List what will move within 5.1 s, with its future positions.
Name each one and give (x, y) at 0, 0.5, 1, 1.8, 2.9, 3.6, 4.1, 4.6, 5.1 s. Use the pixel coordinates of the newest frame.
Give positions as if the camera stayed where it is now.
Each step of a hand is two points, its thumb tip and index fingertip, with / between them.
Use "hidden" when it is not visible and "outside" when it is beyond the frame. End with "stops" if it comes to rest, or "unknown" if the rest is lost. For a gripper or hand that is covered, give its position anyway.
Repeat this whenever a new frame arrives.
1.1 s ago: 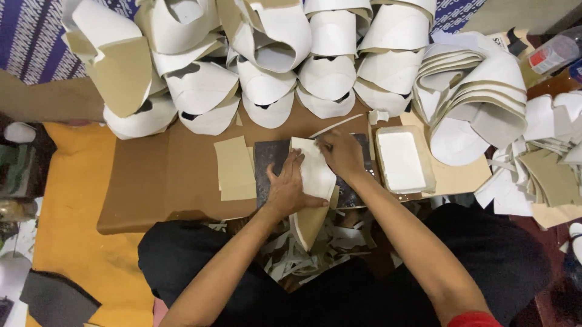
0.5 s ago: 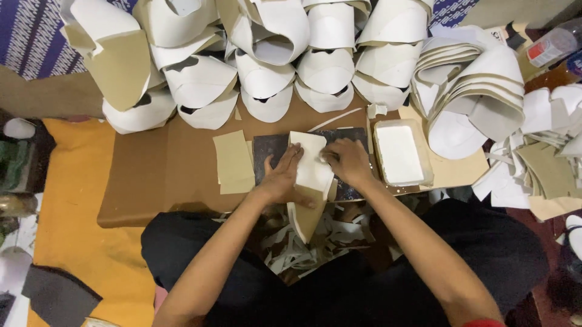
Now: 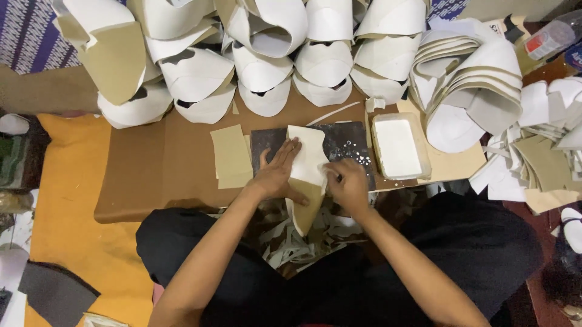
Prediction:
small folded glue applicator: (326, 170) (318, 176) (310, 182) hidden (310, 180) (328, 176) hidden hidden hidden
left hand: (307, 206)/(299, 146) (303, 201)/(297, 143) (305, 204)/(296, 142) (303, 204)/(285, 136) (302, 205)/(302, 144) (304, 205)/(302, 143) (303, 205)/(302, 142) (302, 206)/(300, 143) (303, 203)/(292, 137)
right hand: (328, 171)/(323, 167) (296, 176)/(293, 177) (317, 187)/(315, 185) (306, 137)/(306, 137) (313, 184)/(307, 182) (334, 165)/(328, 163) (322, 156)/(317, 154) (322, 133)/(316, 128) (301, 157)/(296, 155)

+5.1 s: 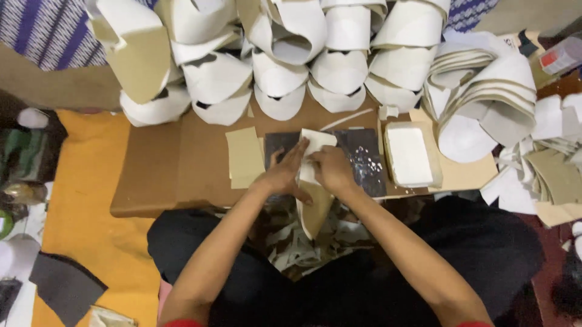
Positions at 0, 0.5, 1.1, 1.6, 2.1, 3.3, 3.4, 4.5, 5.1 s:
white and tan shoe upper: (314, 183) (318, 181) (319, 179) (218, 74) (148, 6) (181, 6) stops
small folded glue applicator: hidden (327, 160) (342, 151) (378, 138) (375, 141) hidden hidden hidden hidden
white and tan shoe upper: (504, 69) (504, 69) (504, 69) (504, 69) (504, 69) (504, 69) (504, 69) (511, 79) (515, 117)
left hand: (315, 207)/(306, 142) (315, 210)/(310, 143) (328, 157)/(304, 150) (182, 37)/(170, 10) (161, 5)/outside (476, 107)/(495, 86) (480, 108)/(500, 101) (501, 118)/(517, 113) (575, 97)/outside
right hand: (314, 161)/(308, 159) (327, 161)/(326, 160) (342, 153)/(338, 143) (380, 146)/(378, 130) (378, 147)/(375, 135) (346, 177)/(348, 172) (352, 174)/(354, 169) (370, 166)/(374, 172) (378, 166)/(386, 176)

